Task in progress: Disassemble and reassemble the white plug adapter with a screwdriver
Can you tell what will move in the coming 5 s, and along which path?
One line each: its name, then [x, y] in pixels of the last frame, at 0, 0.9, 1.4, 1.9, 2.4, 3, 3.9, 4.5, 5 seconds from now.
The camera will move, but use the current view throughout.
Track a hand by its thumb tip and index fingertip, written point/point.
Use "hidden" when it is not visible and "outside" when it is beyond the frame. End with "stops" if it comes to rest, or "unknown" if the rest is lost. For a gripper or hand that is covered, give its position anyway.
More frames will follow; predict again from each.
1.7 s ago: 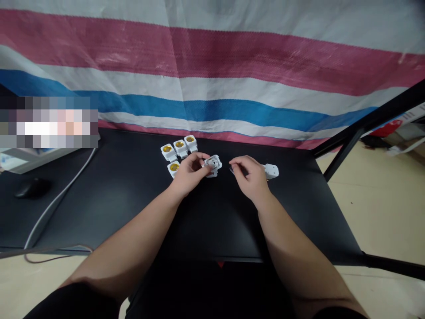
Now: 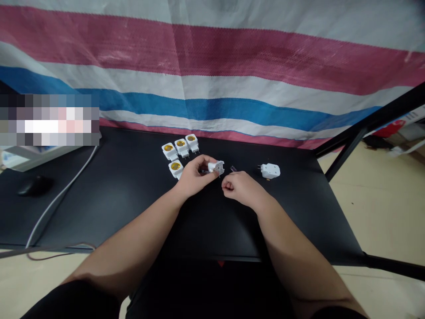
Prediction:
left hand: [220, 174]/[216, 164] [218, 172]/[215, 163] [219, 171]/[215, 163] [220, 170]/[215, 164] [222, 174]/[217, 164] [222, 175]/[218, 166] [223, 182]/[221, 172] [223, 179]/[220, 170] [221, 176]/[217, 166]
right hand: [227, 189]/[223, 192] [226, 190]/[222, 192] [225, 177]/[227, 179] [225, 169]/[226, 168] [224, 170]/[224, 169] [228, 172]/[225, 172] [226, 174]/[230, 173] [225, 172]/[229, 172] [224, 171]/[227, 171]

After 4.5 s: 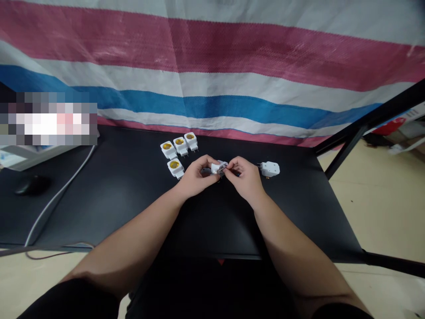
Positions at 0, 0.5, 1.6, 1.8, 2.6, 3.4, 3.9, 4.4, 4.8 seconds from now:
white plug adapter body: [218, 167] [217, 165] [212, 159] [216, 163] [219, 168] [222, 170] [221, 170] [221, 169] [219, 165]
left hand: [222, 177]/[219, 167] [220, 174]/[216, 164] [211, 160]/[207, 155] [215, 165]/[211, 157] [220, 172]/[217, 164] [220, 172]/[220, 165] [218, 171]/[218, 164] [217, 171]/[217, 163] [215, 168]/[214, 161]

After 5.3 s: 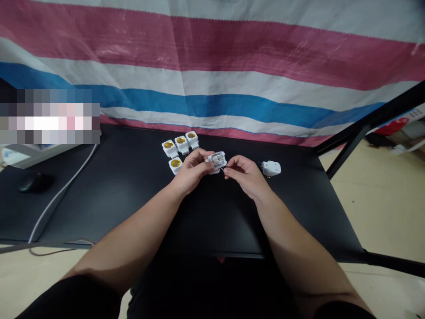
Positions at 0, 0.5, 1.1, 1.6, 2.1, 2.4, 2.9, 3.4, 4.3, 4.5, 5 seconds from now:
white plug adapter body: [218, 159] [218, 163] [219, 163] [218, 162] [219, 163] [219, 164] [221, 166] [221, 168] [225, 165] stops
left hand: [215, 164]/[211, 156] [219, 168]/[215, 160] [220, 169]/[215, 162] [220, 169]/[215, 161] [220, 169]/[215, 162] [220, 170]/[216, 163] [217, 170]/[215, 162] [218, 171]/[216, 164] [221, 165]/[215, 161] [222, 166]/[214, 166] [221, 166]/[212, 167]
right hand: [221, 170]/[228, 167] [225, 165]/[229, 161] [225, 165]/[228, 162] [226, 164]/[229, 162] [225, 165]/[228, 162] [225, 165]/[228, 163] [225, 166]/[231, 164] [225, 168]/[225, 162] [228, 163]/[231, 160] stops

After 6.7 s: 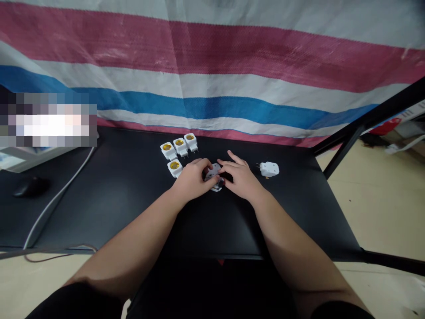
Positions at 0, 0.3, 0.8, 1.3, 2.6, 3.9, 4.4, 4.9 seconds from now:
white plug adapter body: [216, 185] [216, 185] [214, 181] [216, 178] [217, 177] [217, 177] [219, 177] [220, 177]
white adapter cover: [214, 171] [215, 172] [228, 162] [221, 171] [218, 174] [217, 174] [220, 174] [221, 175]
left hand: [216, 177]/[212, 173] [220, 181]/[214, 173] [220, 188]/[212, 174] [222, 186]/[215, 166] [219, 182]/[220, 169] [219, 182]/[220, 170] [219, 175]/[215, 169] [220, 173]/[215, 174]
right hand: [223, 178]/[218, 175] [223, 176]/[221, 175] [233, 168]/[234, 162] [227, 176]/[226, 171] [224, 181]/[223, 176] stops

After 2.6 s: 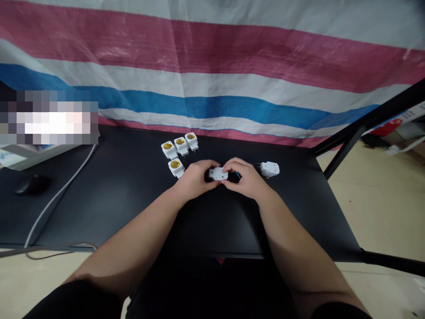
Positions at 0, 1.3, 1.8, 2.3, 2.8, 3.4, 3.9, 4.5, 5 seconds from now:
small screwdriver: [238, 175] [238, 175] [238, 175] [238, 175] [238, 175] [241, 166] [239, 160] [236, 161] [236, 161]
left hand: [219, 181]/[221, 168] [219, 181]/[220, 169] [220, 174]/[216, 168] [220, 172]/[215, 173] [222, 184]/[224, 169] [222, 189]/[223, 174] [225, 188]/[228, 174] stops
right hand: [225, 180]/[224, 175] [223, 179]/[224, 177] [225, 179]/[224, 177] [225, 181]/[225, 178] [227, 178]/[224, 170] [240, 160]/[239, 146] [241, 162]/[243, 148] [239, 165]/[239, 151] [240, 159]/[242, 144]

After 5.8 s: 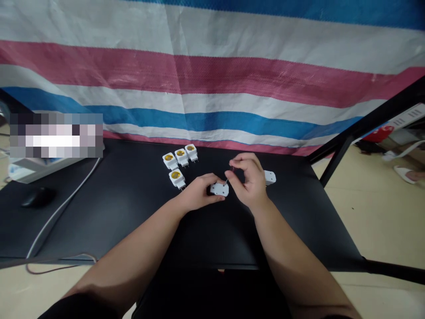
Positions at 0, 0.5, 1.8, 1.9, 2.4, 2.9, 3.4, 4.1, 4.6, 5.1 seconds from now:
white plug adapter body: [220, 191] [220, 190] [220, 191] [220, 191] [221, 192] [215, 181] [203, 174] stops
white adapter cover: [220, 189] [221, 189] [221, 189] [220, 189] [222, 190] [220, 180] [208, 174] stops
small screwdriver: [231, 174] [229, 172] [225, 174] [227, 174] [233, 175] [246, 170] [235, 175] [233, 175] stops
left hand: [225, 199]/[226, 186] [225, 199]/[226, 185] [221, 199]/[225, 186] [220, 199]/[225, 185] [224, 201]/[227, 187] [222, 191]/[221, 170] [209, 177]/[212, 166] [204, 165]/[206, 164] [206, 167]/[209, 166] [208, 168]/[210, 167]
right hand: [230, 171]/[229, 166] [233, 169]/[229, 165] [225, 171]/[225, 171] [226, 167]/[229, 170] [233, 162]/[239, 167] [256, 155]/[263, 163] [236, 175]/[237, 174] [233, 177]/[235, 176] [231, 179]/[232, 176] [231, 179]/[231, 176]

